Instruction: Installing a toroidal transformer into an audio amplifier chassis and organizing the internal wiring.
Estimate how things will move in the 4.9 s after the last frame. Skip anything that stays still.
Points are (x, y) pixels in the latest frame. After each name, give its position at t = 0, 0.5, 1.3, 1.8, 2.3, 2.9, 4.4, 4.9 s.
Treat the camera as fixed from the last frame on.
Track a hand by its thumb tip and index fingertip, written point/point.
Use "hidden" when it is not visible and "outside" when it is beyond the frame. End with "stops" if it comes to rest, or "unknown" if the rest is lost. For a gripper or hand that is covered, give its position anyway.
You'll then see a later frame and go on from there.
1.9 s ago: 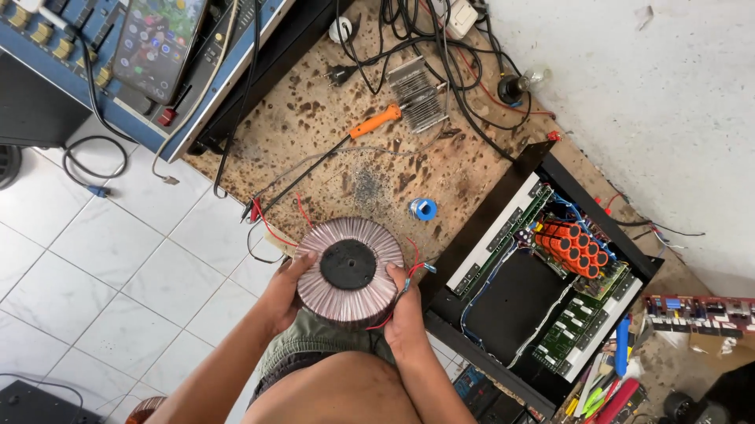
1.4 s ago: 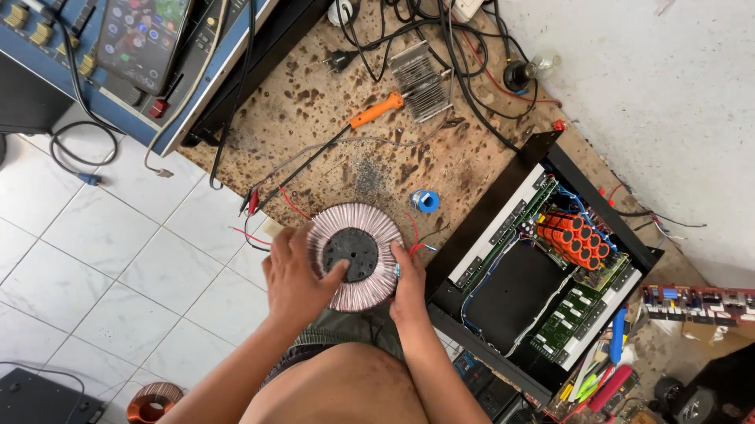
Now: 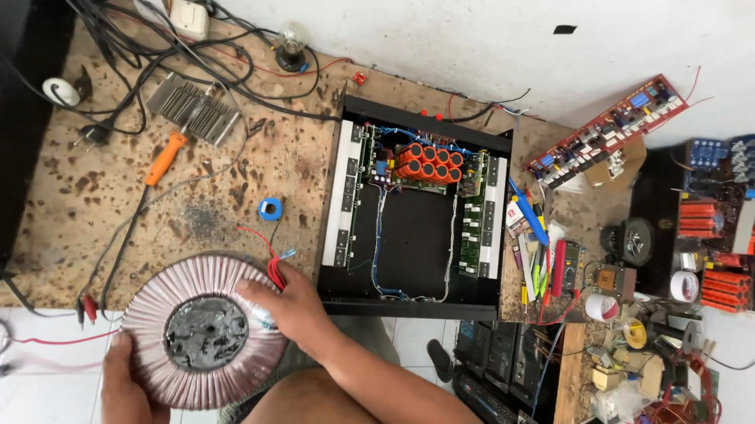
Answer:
toroidal transformer with red leads: (204, 332) (366, 325) (438, 245) (432, 246) stops
left hand: (122, 337)/(138, 323) (296, 364)/(305, 356) (385, 255)/(397, 258) (384, 261)/(397, 260) (383, 264)/(400, 275) (391, 267)/(399, 278) outside (383, 263)/(388, 248)
right hand: (239, 282)/(244, 275) (393, 271)/(376, 262) (446, 201)/(439, 215) (434, 202)/(431, 205) (425, 201)/(426, 202) (425, 202)/(427, 200) (472, 240)/(478, 231) (469, 260)/(449, 263)

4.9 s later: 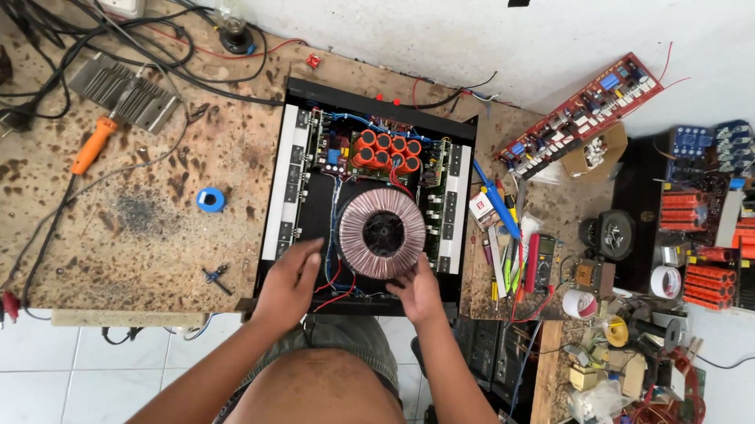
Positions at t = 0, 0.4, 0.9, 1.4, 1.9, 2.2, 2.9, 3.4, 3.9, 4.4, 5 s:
left hand: (313, 254)/(322, 238) (364, 189)/(368, 182) (370, 194)/(365, 188) (364, 191)/(359, 190) (359, 196)/(353, 191) (355, 195)/(352, 191) (335, 225)/(336, 217) (357, 201)/(350, 186) (380, 176)/(367, 175) (363, 193)/(364, 191) (288, 185)/(262, 165)
right hand: (423, 252)/(407, 255) (430, 238)/(410, 251) (437, 220)/(419, 237) (433, 219)/(411, 235) (431, 222)/(409, 240) (427, 220)/(406, 243) (387, 198)/(386, 188) (395, 194)/(392, 189) (395, 193)/(393, 190) (384, 182)/(386, 182) (382, 181)/(386, 181)

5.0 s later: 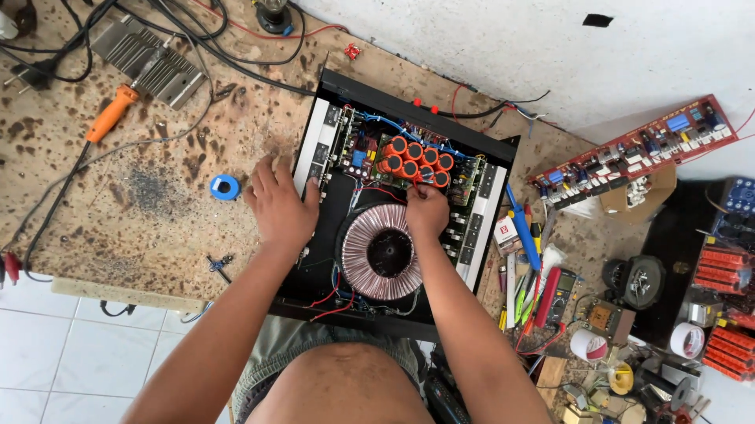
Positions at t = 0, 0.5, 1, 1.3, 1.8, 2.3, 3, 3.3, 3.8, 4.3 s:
left hand: (311, 184)/(287, 159) (312, 183)/(291, 166) (313, 184)/(290, 170) (312, 184)/(289, 170) (313, 185)/(289, 171) (364, 223)/(362, 207) (364, 230)/(359, 207) (314, 197)/(301, 171) (316, 200)/(301, 165) (315, 200)/(300, 164)
right hand: (409, 189)/(412, 189) (405, 187)/(409, 187) (405, 185)/(411, 188) (407, 186)/(409, 187) (406, 185)/(408, 187) (434, 246)/(430, 234) (413, 203)/(425, 192) (404, 189)/(411, 186) stops

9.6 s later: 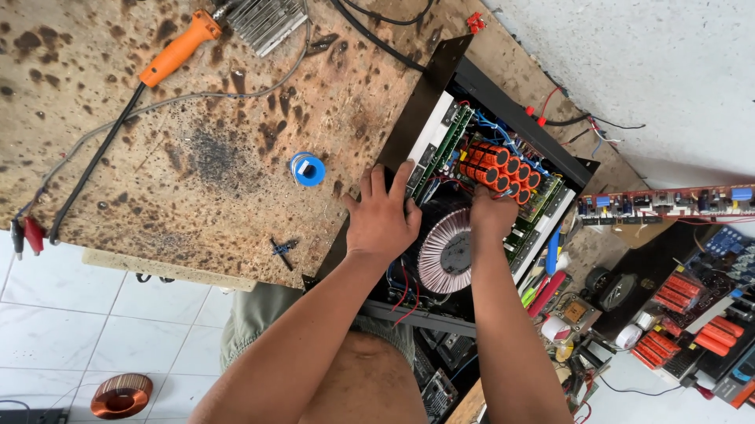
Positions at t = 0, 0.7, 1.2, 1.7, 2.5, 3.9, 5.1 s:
right hand: (479, 192)/(478, 198) (473, 196)/(475, 196) (475, 191)/(476, 194) (475, 192)/(475, 187) (498, 210)/(499, 204) (472, 186)/(474, 184) (470, 307)/(473, 298)

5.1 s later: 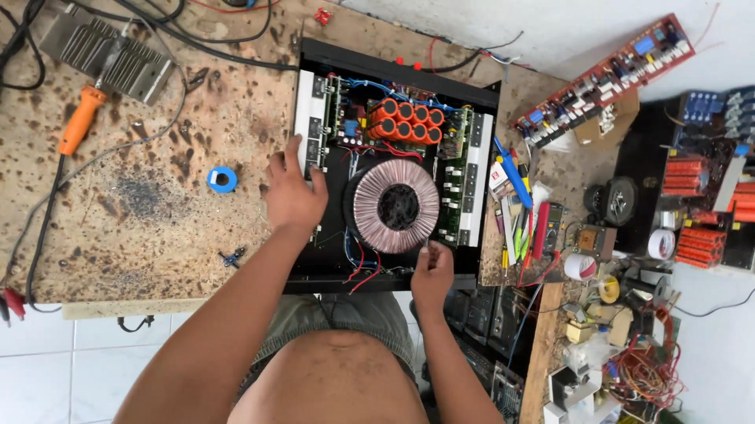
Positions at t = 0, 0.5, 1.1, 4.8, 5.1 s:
twisted grey-white wire: (431, 230) (434, 223) (450, 219) stops
left hand: (315, 171)/(296, 138) (371, 246)/(356, 223) (379, 261)/(357, 271) (380, 385)/(392, 385) (348, 365)/(344, 363)
right hand: (429, 250)/(432, 243) (437, 257)/(429, 255) (446, 267)/(438, 261) unknown

